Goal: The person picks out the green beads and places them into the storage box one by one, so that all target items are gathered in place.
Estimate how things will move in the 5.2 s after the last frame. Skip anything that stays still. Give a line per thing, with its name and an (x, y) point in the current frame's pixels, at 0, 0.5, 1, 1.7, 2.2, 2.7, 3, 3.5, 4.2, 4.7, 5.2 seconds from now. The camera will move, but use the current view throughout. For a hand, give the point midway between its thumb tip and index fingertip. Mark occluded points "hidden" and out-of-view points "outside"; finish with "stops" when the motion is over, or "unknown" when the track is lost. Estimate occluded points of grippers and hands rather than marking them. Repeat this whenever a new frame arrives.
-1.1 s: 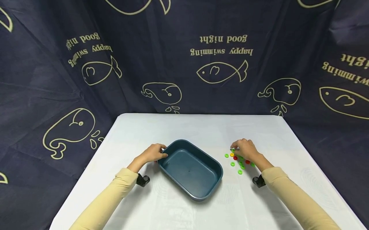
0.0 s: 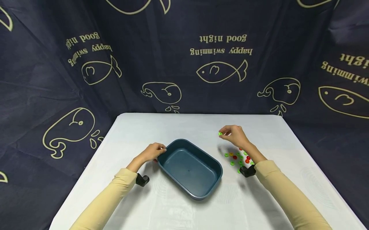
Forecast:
green ring bead: (220, 134) (187, 132) (176, 149) (174, 161) stops
green ring bead: (227, 155) (227, 155) (227, 155) (227, 155) (227, 155) (227, 155) (227, 155) (227, 155) (226, 154) (226, 148) (207, 134)
right hand: (220, 135) (186, 134) (175, 152) (173, 163) (175, 156) (195, 138) (210, 135) (226, 148) (227, 156) (226, 149) (207, 136)

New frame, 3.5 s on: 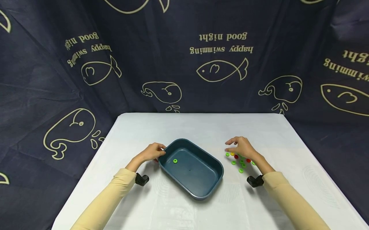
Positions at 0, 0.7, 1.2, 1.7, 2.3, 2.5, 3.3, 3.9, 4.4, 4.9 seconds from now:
green ring bead: (227, 155) (227, 154) (227, 147) (208, 133) (179, 140) (176, 146) (178, 157) stops
right hand: (227, 148) (228, 155) (227, 149) (208, 135) (179, 142) (176, 148) (178, 159) (179, 154) (205, 138) (234, 144)

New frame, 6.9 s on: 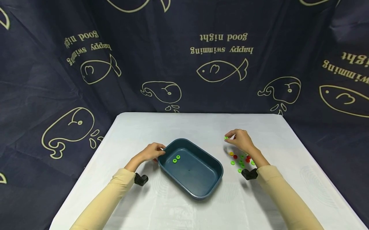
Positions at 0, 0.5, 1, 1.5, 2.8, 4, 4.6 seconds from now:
green ring bead: (227, 138) (210, 130) (190, 132) (180, 146) (182, 154) stops
right hand: (226, 139) (209, 131) (189, 134) (180, 146) (181, 155) (208, 129) (242, 143)

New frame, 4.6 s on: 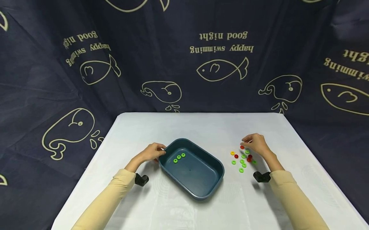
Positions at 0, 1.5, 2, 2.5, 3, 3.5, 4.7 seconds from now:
green ring bead: (247, 152) (237, 138) (216, 129) (189, 134) (171, 152) (170, 162) (170, 163)
right hand: (243, 143) (237, 140) (215, 131) (188, 135) (170, 154) (168, 165) (170, 157)

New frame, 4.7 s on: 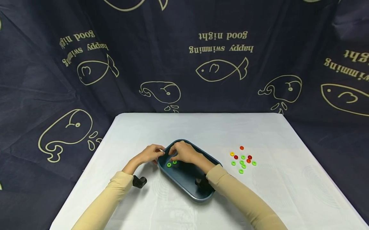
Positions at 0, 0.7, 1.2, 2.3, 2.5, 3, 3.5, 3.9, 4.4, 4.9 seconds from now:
green ring bead: (243, 157) (243, 157) (243, 157) (243, 157) (243, 157) (243, 157) (243, 152) (236, 142) (218, 132) (199, 130)
right hand: (170, 158) (187, 140) (211, 135) (242, 149) (244, 153) (244, 157) (244, 153) (237, 143) (217, 134) (199, 131)

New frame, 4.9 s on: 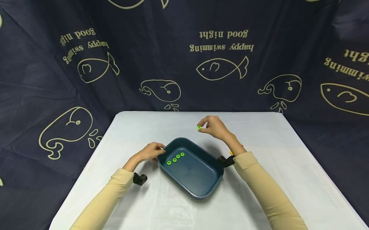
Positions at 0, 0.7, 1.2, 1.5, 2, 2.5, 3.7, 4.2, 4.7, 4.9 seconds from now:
green ring bead: (199, 128) (180, 145) (180, 157) (182, 161) stops
right hand: (199, 129) (179, 147) (179, 159) (181, 162) (181, 160) (183, 150) (228, 140) (239, 152) (241, 160) (241, 161)

